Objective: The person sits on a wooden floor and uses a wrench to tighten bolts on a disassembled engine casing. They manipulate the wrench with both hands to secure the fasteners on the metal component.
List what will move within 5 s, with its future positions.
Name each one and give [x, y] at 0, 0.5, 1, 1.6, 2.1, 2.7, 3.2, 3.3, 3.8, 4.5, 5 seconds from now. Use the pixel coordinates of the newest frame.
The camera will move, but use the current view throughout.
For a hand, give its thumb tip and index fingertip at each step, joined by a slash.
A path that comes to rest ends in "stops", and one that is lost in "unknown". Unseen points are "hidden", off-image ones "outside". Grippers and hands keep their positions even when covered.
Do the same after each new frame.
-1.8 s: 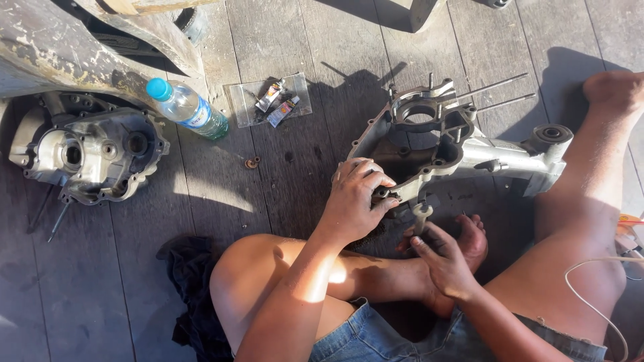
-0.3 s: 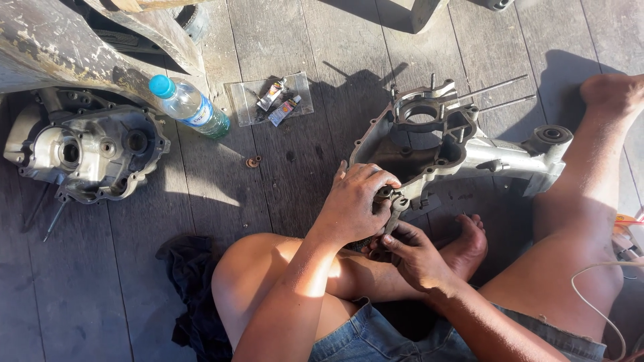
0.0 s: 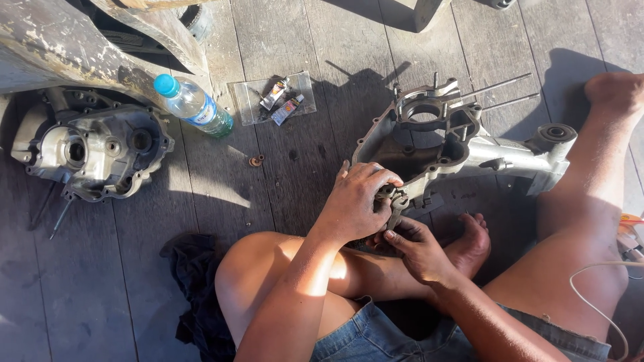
engine casing with long arm and studs: [451, 149] [447, 150] [450, 146] [452, 149] [453, 146] [449, 131] stops
open-end wrench: [393, 218] [439, 184] [393, 218] [383, 241] stops
left hand: [385, 206]/[396, 188] [383, 201]/[394, 184] [384, 183]/[387, 171] [390, 182]/[391, 181] [400, 193]/[395, 180] [410, 196]/[402, 177] [415, 209]/[422, 182] [413, 209]/[422, 181] [417, 208]/[423, 181] [417, 214]/[424, 178] [402, 201]/[421, 178]
right hand: [385, 232]/[382, 228] [473, 181]/[471, 174] [380, 253]/[383, 248] [398, 198]/[412, 209] [406, 209]/[420, 206] [429, 205]/[445, 159] [435, 188]/[442, 199] [433, 189]/[443, 200] [441, 193]/[443, 202] [438, 196]/[446, 194] [437, 197]/[448, 198]

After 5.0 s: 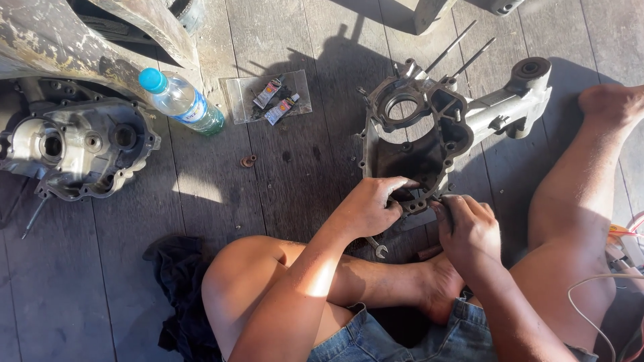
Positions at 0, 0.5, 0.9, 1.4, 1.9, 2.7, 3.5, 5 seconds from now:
left hand: [396, 207]/[415, 185] [394, 204]/[418, 184] [402, 209]/[421, 187] [402, 213]/[421, 187] [404, 215]/[419, 188] stops

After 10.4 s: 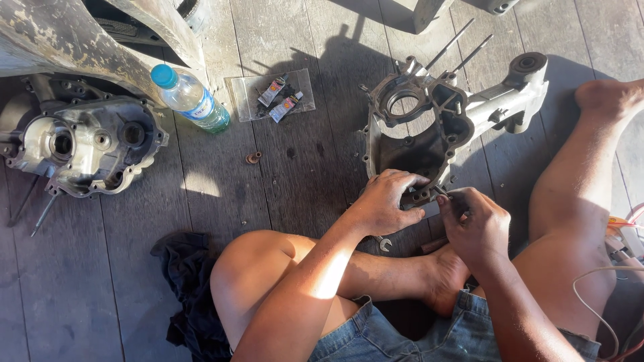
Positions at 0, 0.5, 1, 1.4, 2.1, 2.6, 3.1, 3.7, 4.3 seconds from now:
threaded steel stud: [442, 192] [472, 211] [521, 290] [539, 344] [490, 340] [493, 314] [488, 317] stops
left hand: [419, 213]/[424, 184] [419, 213]/[423, 182] [510, 299]/[524, 280] [539, 346]/[542, 343] [490, 352]/[488, 340] [486, 335]/[490, 325] [478, 336]/[487, 334] [471, 338]/[479, 337] [477, 339]/[482, 337]
right hand: [439, 198]/[449, 201] [470, 226]/[483, 218] [503, 304]/[517, 286] outside/[533, 351] [498, 361]/[489, 348] [489, 332]/[496, 321] [481, 340]/[494, 328] stops

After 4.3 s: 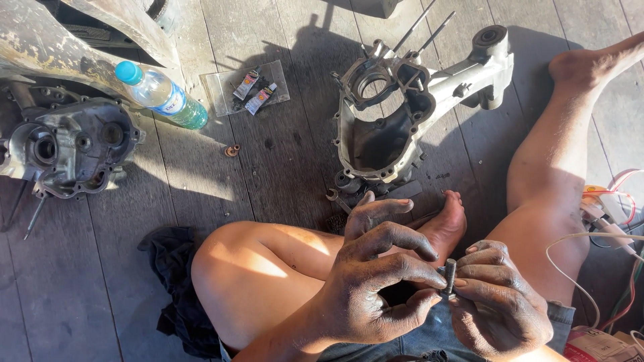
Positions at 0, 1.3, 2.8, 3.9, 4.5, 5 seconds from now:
threaded steel stud: [450, 277] [346, 191] [208, 141] [419, 225] [424, 209] [414, 213]
small copper nut: [236, 149] [236, 149] hidden hidden [449, 201] [446, 203]
left hand: [437, 292]/[436, 287] [344, 209]/[338, 190] [208, 157]/[202, 143] [420, 221]/[428, 219] [414, 211]/[420, 207] [413, 212]/[417, 208]
right hand: [450, 301]/[458, 287] [386, 206]/[384, 203] [284, 187]/[284, 187] [428, 224]/[420, 214] [421, 218]/[421, 203] [413, 223]/[417, 208]

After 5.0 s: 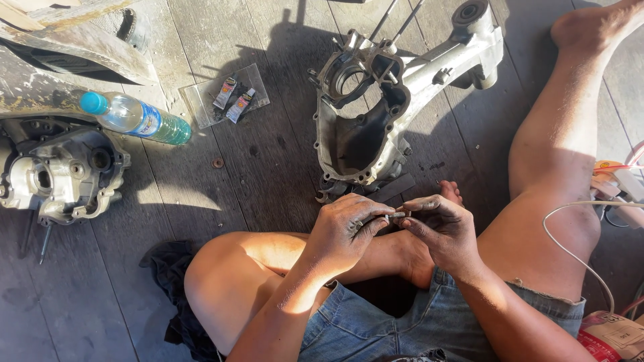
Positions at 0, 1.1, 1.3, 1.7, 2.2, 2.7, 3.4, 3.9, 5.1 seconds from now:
threaded steel stud: [395, 215] [397, 222] [402, 218] [403, 218] stops
left hand: [386, 218]/[391, 214] [389, 223]/[397, 222] [390, 221]/[399, 218] [391, 222]/[394, 213] [393, 216]/[397, 212] [397, 217]/[402, 217] stops
right hand: [401, 223]/[406, 207] [414, 210]/[404, 237] [430, 201]/[405, 224] [407, 226]/[410, 214] [424, 207]/[407, 218] [416, 219]/[409, 214] [406, 225]/[407, 217] [426, 204]/[416, 240] [410, 220]/[406, 222]

